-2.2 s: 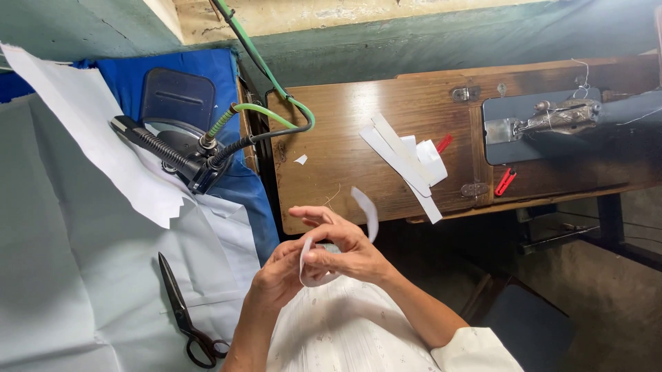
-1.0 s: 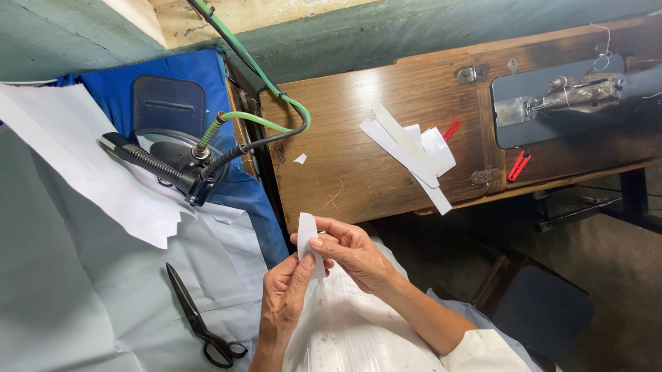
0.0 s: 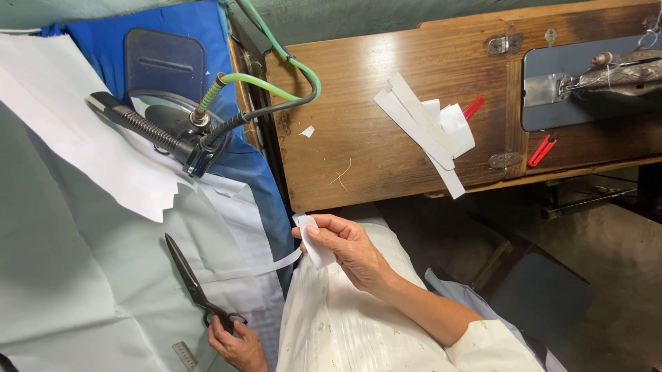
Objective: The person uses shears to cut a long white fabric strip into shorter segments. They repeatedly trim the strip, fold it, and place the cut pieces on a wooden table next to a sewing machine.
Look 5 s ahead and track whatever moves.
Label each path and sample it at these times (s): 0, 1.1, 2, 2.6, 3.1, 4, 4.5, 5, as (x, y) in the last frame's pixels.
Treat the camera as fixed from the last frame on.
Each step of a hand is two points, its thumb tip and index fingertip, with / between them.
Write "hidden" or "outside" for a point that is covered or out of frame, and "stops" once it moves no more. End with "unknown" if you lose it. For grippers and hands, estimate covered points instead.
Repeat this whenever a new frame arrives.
black tailor's shears: (202, 300) (286, 305) (287, 297) (289, 292) (289, 289) (292, 285) (212, 290) (188, 303)
long white fabric strip: (314, 244) (327, 240) (325, 240) (323, 238) (323, 235) (324, 235) (325, 219) (303, 230)
left hand: (232, 323)/(215, 318) (286, 338)/(282, 350) (280, 333)/(279, 343) (275, 329)/(278, 346) (272, 328)/(277, 345) (263, 332)/(278, 342) (242, 323)/(250, 335) (230, 313)/(220, 330)
right hand: (310, 229)/(300, 229) (333, 230)/(323, 211) (328, 232)/(319, 212) (326, 229)/(316, 211) (324, 228)/(316, 209) (325, 228)/(316, 209) (327, 226)/(328, 186) (308, 239)/(304, 186)

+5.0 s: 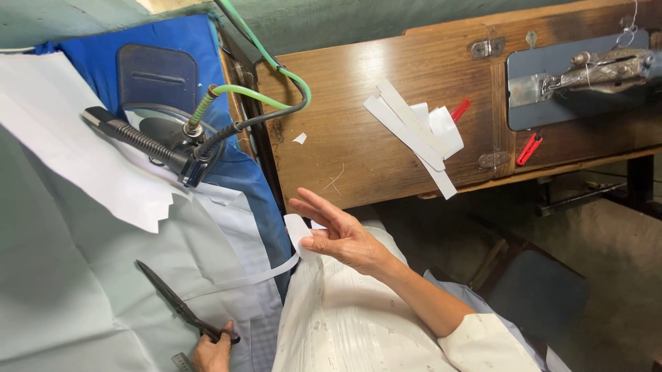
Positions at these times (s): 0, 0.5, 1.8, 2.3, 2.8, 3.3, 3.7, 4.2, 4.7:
black tailor's shears: (186, 312) (222, 323) (222, 323) (222, 323) (222, 323) (222, 323) (222, 323) (185, 325) (189, 319)
long white fabric strip: (299, 234) (292, 233) (289, 235) (257, 242) (222, 250) (224, 257) (308, 220) (311, 256) (312, 263)
left hand: (229, 321)/(219, 340) (300, 262)/(303, 244) (284, 233)/(290, 232) (185, 246)/(188, 253) (113, 303)/(125, 304) (134, 307)/(140, 308) (187, 285)/(181, 278) (232, 324)/(221, 315) (228, 331)/(224, 343)
right hand: (304, 242)/(299, 191) (294, 247)/(294, 190) (295, 239)/(291, 247) (341, 263)/(342, 264) (346, 206)/(349, 205) (328, 219)/(327, 214) (333, 214)/(326, 226) (309, 245)/(296, 241) (311, 253)/(297, 238)

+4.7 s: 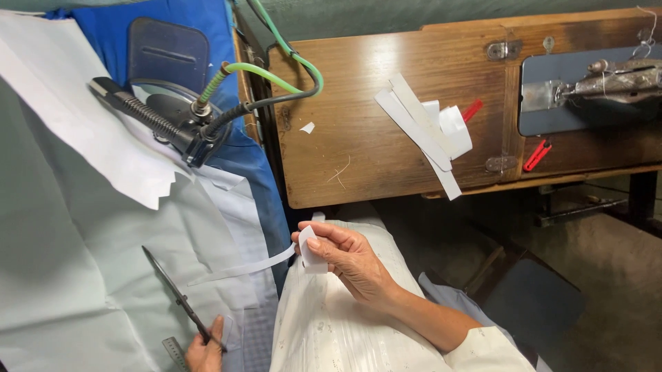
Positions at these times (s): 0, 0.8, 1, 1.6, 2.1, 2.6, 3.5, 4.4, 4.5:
black tailor's shears: (183, 302) (317, 282) (320, 278) (327, 273) (323, 268) (330, 255) (322, 255) (303, 248) (305, 251)
long white fabric strip: (311, 252) (350, 239) (355, 238) (356, 239) (354, 238) (351, 237) (347, 230) (354, 218) (352, 220)
left hand: (220, 318)/(216, 331) (266, 341)/(258, 354) (266, 342)/(259, 352) (267, 339)/(269, 345) (268, 338)/(270, 347) (269, 331)/(278, 343) (269, 330)/(278, 343) (260, 319)/(259, 336) (261, 321)/(260, 335)
right hand: (311, 242)/(298, 227) (354, 233)/(344, 215) (359, 233)/(348, 215) (359, 234)/(348, 218) (357, 232)/(347, 216) (355, 232)/(345, 216) (351, 227)/(339, 212) (357, 220)/(358, 184) (354, 224)/(351, 190)

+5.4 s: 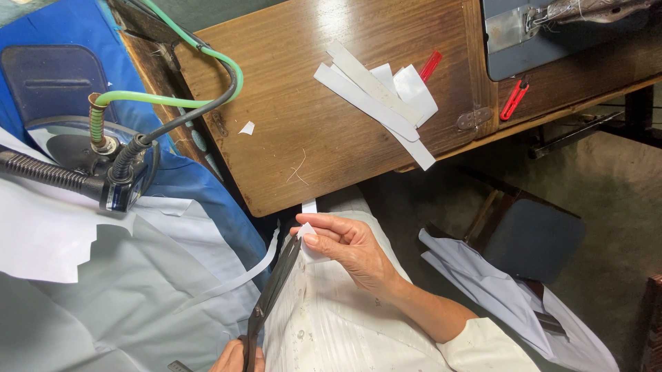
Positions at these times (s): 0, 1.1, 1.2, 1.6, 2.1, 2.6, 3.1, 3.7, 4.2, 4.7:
black tailor's shears: (260, 310) (261, 309) (261, 309) (261, 308) (261, 308) (185, 311) (183, 318) (187, 296) (216, 246) (240, 262)
long white fabric strip: (309, 240) (306, 235) (305, 235) (304, 237) (300, 237) (294, 226) (274, 246) (272, 283) (279, 259) (317, 202)
left hand: (254, 351)/(255, 354) (253, 346)/(254, 351) (248, 348)/(255, 354) (247, 347)/(257, 351) (250, 343)/(260, 353) (215, 332)/(221, 356) (210, 328)/(226, 343) (228, 340)/(255, 319) (275, 285)/(281, 280) (265, 299)/(273, 305)
right hand: (308, 240)/(297, 218) (305, 237)/(293, 216) (305, 237)/(294, 217) (303, 237)/(290, 218) (299, 236)/(287, 218) (296, 241)/(293, 189) (274, 244)/(267, 208) (291, 274)/(305, 239) (333, 240)/(313, 222) (315, 243)/(308, 206)

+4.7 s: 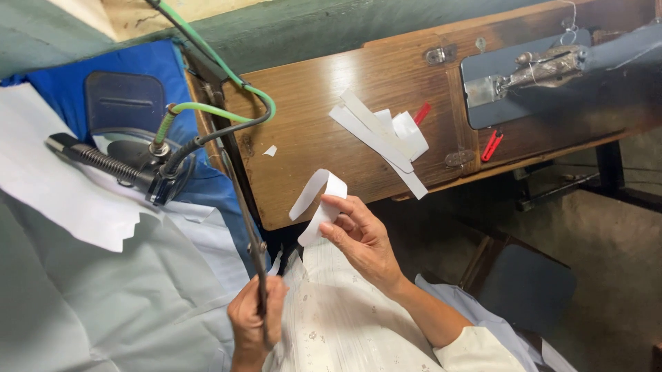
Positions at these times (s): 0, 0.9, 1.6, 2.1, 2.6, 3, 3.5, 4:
black tailor's shears: (257, 250) (272, 292) (277, 289) (276, 289) (275, 290) (277, 287) (275, 291) (271, 296)
long white fabric strip: (329, 196) (355, 180) (360, 179) (361, 175) (359, 174) stops
left hand: (275, 284)/(281, 293) (267, 326)/(266, 336) (256, 324)/(263, 331) (262, 320)/(265, 334) (255, 325)/(262, 329) (250, 324)/(263, 327) (246, 327)/(261, 326) (255, 332)/(261, 342)
right hand: (325, 230)/(321, 199) (339, 219)/(348, 179) (339, 223)/(354, 182) (340, 220)/(357, 178) (342, 216)/(353, 178) (339, 217)/(353, 178) (337, 217)/(353, 178) (333, 217)/(349, 178)

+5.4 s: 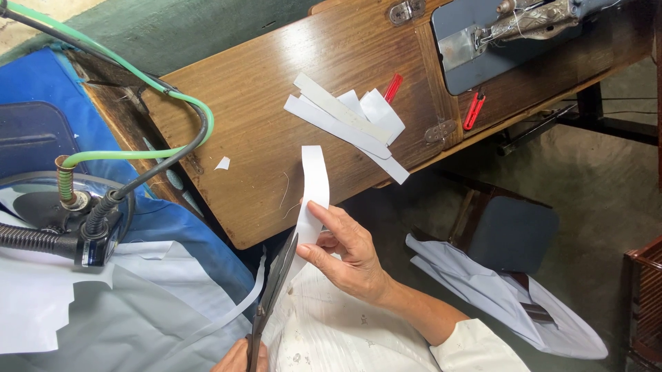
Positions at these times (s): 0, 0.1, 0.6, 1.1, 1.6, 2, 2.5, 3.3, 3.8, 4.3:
long white fabric strip: (314, 202) (314, 200) (311, 201) (313, 194) (313, 195) (309, 199) (316, 177) (313, 191) (321, 180) (319, 186)
left hand: (262, 344)/(262, 351) (259, 346)/(261, 350) (258, 346)/(261, 352) (261, 340)/(265, 346) (261, 342)/(264, 349) (256, 335)/(266, 347) (260, 337)/(266, 347) (256, 333)/(265, 353) (266, 334)/(270, 339) (255, 338)/(267, 348)
right hand: (301, 251)/(309, 207) (301, 250)/(308, 207) (303, 240)/(309, 190) (301, 249)/(308, 205) (298, 249)/(308, 204) (293, 254)/(303, 211) (302, 237)/(309, 189) (303, 248)/(307, 203) (305, 241)/(313, 195) (303, 244)/(314, 198)

